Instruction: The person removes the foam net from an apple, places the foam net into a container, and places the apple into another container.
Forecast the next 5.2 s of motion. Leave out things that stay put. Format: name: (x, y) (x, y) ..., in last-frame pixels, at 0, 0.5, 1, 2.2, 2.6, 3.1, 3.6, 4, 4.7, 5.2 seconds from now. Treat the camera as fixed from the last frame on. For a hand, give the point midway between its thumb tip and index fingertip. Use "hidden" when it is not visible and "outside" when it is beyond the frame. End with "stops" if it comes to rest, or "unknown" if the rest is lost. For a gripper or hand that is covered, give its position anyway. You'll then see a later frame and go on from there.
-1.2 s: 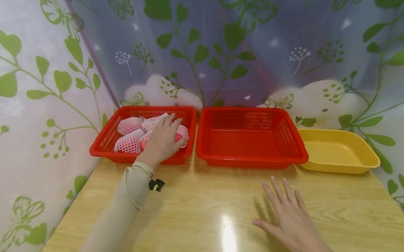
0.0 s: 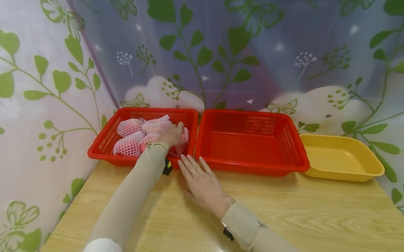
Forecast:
red apple: (179, 139) (180, 140) (181, 130) (244, 208) (239, 215) (237, 213) (234, 213) (231, 212) (238, 206) (239, 208)
white foam net: (184, 136) (184, 137) (186, 128) (253, 206) (248, 216) (246, 214) (237, 214) (230, 213) (238, 207) (240, 209)
left hand: (185, 134) (183, 137) (183, 130) (244, 216) (246, 214) (235, 209) (232, 209) (221, 205) (222, 200) (225, 201)

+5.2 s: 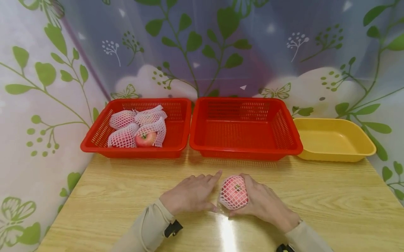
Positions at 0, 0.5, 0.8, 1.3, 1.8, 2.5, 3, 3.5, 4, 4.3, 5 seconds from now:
red apple: (234, 193) (233, 193) (233, 192) (231, 192) (234, 190) (230, 187) (227, 186) (231, 187) (231, 186) (229, 185) (227, 186)
right hand: (233, 191) (233, 190) (235, 190) (231, 187) (233, 187) (238, 183) (243, 184) (237, 180) (234, 187) (235, 187) (240, 196)

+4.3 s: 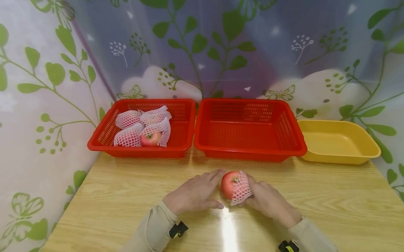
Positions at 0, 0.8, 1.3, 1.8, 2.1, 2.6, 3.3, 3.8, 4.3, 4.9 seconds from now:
red apple: (233, 185) (231, 186) (231, 189) (231, 191) (231, 190) (231, 190) (232, 189) (233, 185) (243, 133) (241, 133)
white foam net: (241, 188) (244, 192) (246, 195) (306, 148) (345, 117) (327, 142) stops
left hand: (223, 184) (224, 187) (227, 182) (225, 180) (224, 180) (222, 180) (226, 183) (228, 178) (237, 133) (237, 135)
right hand: (239, 187) (244, 196) (247, 199) unknown

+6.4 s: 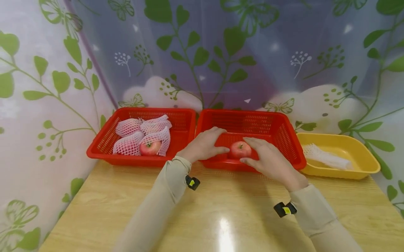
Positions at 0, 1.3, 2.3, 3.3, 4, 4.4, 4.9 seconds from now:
red apple: (150, 147) (155, 145) (173, 131) (230, 210) (227, 206) (226, 206) (223, 205)
white foam net: (160, 138) (163, 139) (185, 126) (245, 212) (235, 207) (237, 205) (239, 206)
left hand: (226, 140) (159, 143) (178, 132) (233, 206) (228, 197) (226, 199) (222, 198)
right hand: (241, 149) (241, 190) (240, 190) (249, 202) (230, 202) (229, 199) (236, 202)

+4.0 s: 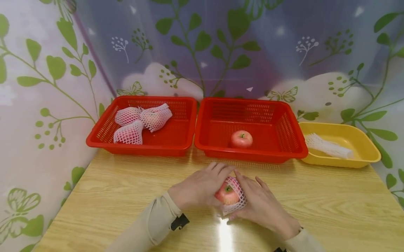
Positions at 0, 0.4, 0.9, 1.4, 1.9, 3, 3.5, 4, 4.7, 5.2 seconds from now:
red apple: (228, 193) (227, 194) (224, 192) (229, 194) (228, 194) (232, 195) (234, 154) (220, 134) (220, 137) (217, 136)
white foam net: (236, 195) (238, 193) (239, 194) (267, 186) (338, 126) (357, 147) stops
left hand: (229, 185) (227, 187) (223, 186) (225, 185) (225, 184) (232, 191) (233, 153) (220, 133) (222, 130) (203, 119)
right hand: (230, 190) (230, 187) (237, 190) (262, 177) (330, 125) (286, 145) stops

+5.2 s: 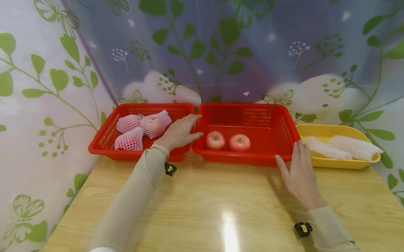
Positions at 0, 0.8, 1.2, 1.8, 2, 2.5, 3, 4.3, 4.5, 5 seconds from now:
apple wrapped in foam net: (129, 141) (133, 138) (132, 137) (134, 136) (136, 130) (168, 126) (208, 162) (226, 196) (227, 194) (229, 198)
left hand: (201, 124) (141, 132) (137, 140) (139, 135) (142, 130) (171, 127) (207, 159) (226, 191) (225, 191) (218, 187)
right hand: (283, 148) (199, 151) (181, 159) unknown

